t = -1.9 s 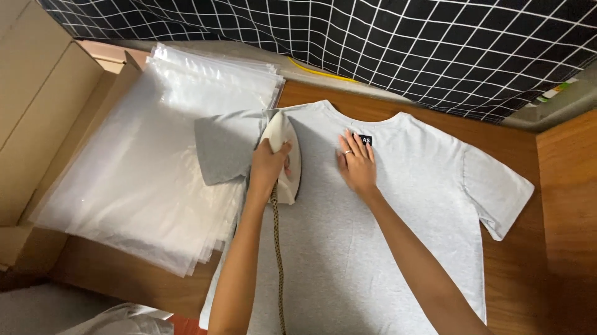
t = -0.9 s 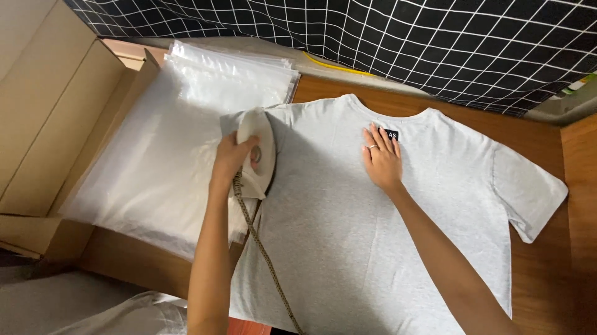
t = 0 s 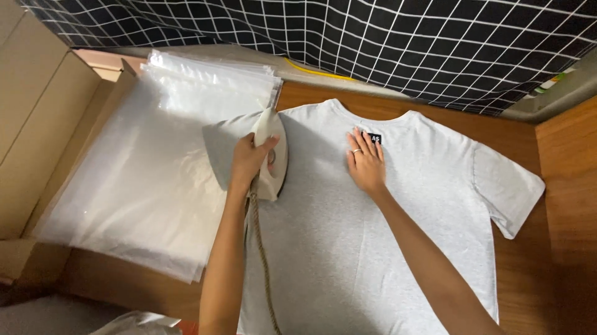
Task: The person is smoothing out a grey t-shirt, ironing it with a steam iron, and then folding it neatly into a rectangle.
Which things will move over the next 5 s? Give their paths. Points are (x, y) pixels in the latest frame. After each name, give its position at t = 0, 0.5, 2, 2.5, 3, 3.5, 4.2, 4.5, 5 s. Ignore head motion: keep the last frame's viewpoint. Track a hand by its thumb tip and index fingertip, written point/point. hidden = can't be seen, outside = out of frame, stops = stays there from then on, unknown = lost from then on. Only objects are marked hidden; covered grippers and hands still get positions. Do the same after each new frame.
grey t-shirt: (366, 226) (366, 226) (366, 226) (366, 226) (366, 226) (359, 234) (364, 253) (366, 255) (363, 242)
white steam iron: (269, 154) (225, 162) outside outside outside stops
left hand: (277, 137)/(258, 139) (219, 146)/(218, 153) (294, 299)/(288, 286) (295, 301)/(290, 288) (249, 312)/(245, 303) (230, 289)/(217, 285) (224, 304)/(220, 303) (222, 287)/(217, 288) (227, 240)/(226, 246)
right hand: (349, 154)/(348, 136) (348, 153)/(348, 136) outside outside outside outside outside outside (554, 322)/(539, 318)

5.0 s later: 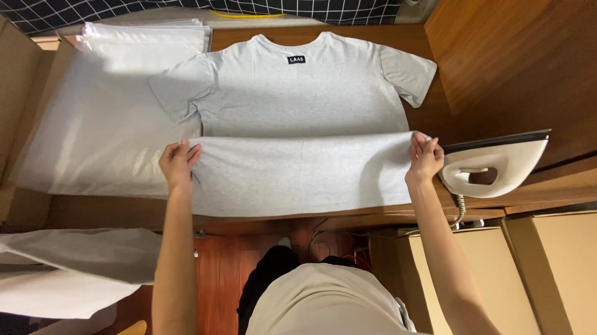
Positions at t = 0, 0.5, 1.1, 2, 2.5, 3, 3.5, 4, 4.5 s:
white steam iron: (493, 165) (493, 165) (493, 165) (491, 165) (421, 161) (325, 170) (406, 171) (347, 168) (404, 167)
left hand: (184, 140)/(186, 146) (254, 143)/(251, 128) (236, 148)/(226, 135) (293, 156)/(287, 145) (296, 155)/(288, 142) (291, 154)/(286, 140) (291, 154)/(286, 139) (299, 139)/(294, 126) (299, 139)/(294, 125)
right hand: (438, 137)/(432, 141) (334, 145)/(335, 135) (378, 147)/(388, 130) (492, 176)/(500, 177) (428, 149)/(433, 148) (314, 147)/(317, 149) (403, 145)/(405, 150) (335, 145)/(338, 149) (417, 140)/(419, 145)

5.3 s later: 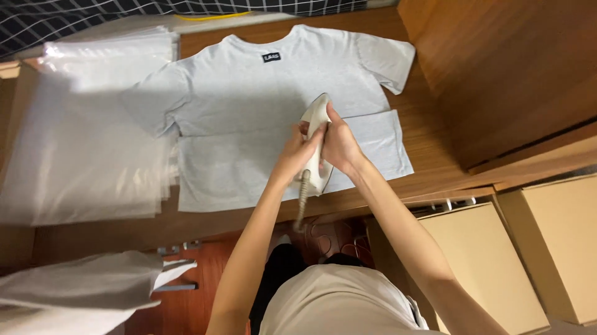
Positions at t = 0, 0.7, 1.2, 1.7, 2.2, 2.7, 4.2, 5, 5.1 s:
white steam iron: (317, 144) (276, 168) (201, 190) (269, 163) (221, 178) (249, 168) (466, 133) stops
left hand: (324, 126)/(315, 132) (279, 151)/(276, 160) (193, 171)/(187, 178) (270, 147)/(267, 154) (217, 158)/(208, 166) (245, 144)/(243, 154) (290, 150)/(287, 140) (197, 186)/(179, 181) (198, 184)/(180, 182)
right hand: (325, 101)/(301, 120) (321, 146)/(321, 131) (318, 147)/(320, 131) (318, 146)/(320, 131) (317, 146)/(320, 131) (281, 140)/(276, 136) (517, 132)/(494, 138) (392, 161)/(411, 145) (390, 161)/(409, 149)

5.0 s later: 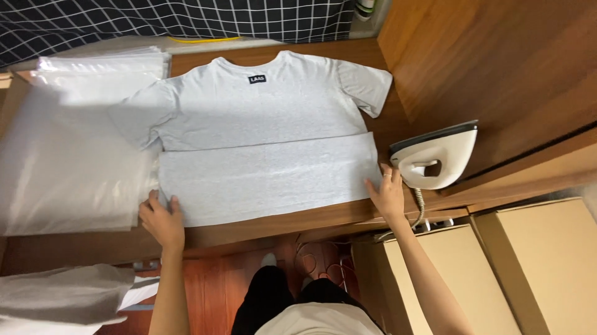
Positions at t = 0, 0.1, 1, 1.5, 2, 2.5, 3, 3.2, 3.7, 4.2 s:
grey t-shirt: (264, 140) (264, 139) (268, 172) (273, 177) (267, 148) (263, 127) stops
left hand: (173, 200)/(155, 195) (175, 198)/(157, 196) (138, 249)/(140, 243) (139, 258)/(145, 259) (136, 205)/(145, 204) (151, 156)/(158, 157) (178, 150)/(172, 142) (171, 154)/(156, 149) (256, 145)/(253, 136) (202, 160)/(188, 150)
right hand: (366, 181)/(383, 166) (365, 181)/(383, 170) (408, 206)/(400, 193) (407, 212)/(403, 214) (394, 162)/(389, 164) (375, 123)/(367, 122) (359, 128)/(364, 118) (361, 128)/(367, 124) (280, 143)/(280, 135) (337, 139)/(347, 123)

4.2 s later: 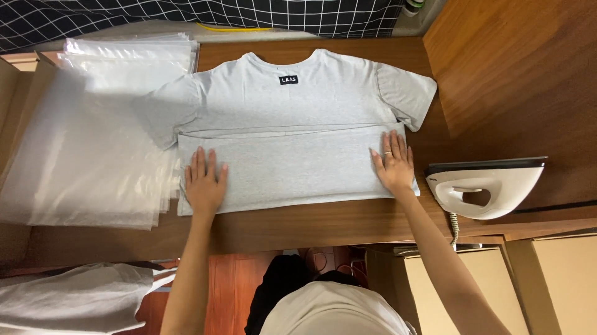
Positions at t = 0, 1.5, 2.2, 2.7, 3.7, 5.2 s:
grey t-shirt: (293, 132) (296, 121) (293, 122) (271, 114) (329, 121) (330, 123)
left hand: (228, 166)/(214, 153) (169, 120)/(147, 121) (176, 88)/(165, 86) (182, 112)/(173, 102) (286, 129)/(272, 132) (274, 123)/(271, 118)
right hand: (373, 153)/(385, 135) (290, 140)/(299, 127) (215, 106)/(228, 98) (182, 82)/(206, 81) (333, 99)/(353, 96) (329, 101)/(341, 97)

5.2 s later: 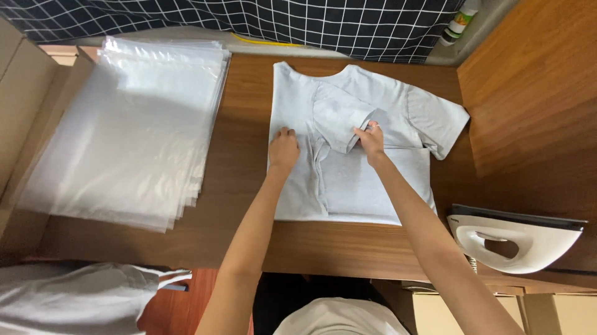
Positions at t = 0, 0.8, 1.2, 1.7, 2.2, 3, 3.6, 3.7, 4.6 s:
grey t-shirt: (350, 147) (331, 155) (324, 148) (321, 148) (320, 145) (314, 136) (312, 134) (311, 135) (298, 128)
left hand: (294, 142)/(291, 136) (272, 95)/(260, 82) (256, 113)/(252, 98) (278, 126)/(277, 111) (285, 131)/(280, 116) (299, 153)/(295, 133) (378, 149)/(361, 146) (371, 158)/(364, 153) (328, 142)/(315, 139)
right hand: (352, 126)/(364, 122) (338, 127)/(348, 129) (302, 105)/(308, 99) (275, 152)/(281, 131) (292, 153)/(308, 137) (375, 169)/(400, 163) (354, 166)/(357, 171) (378, 153)/(380, 157) (355, 58)/(362, 62)

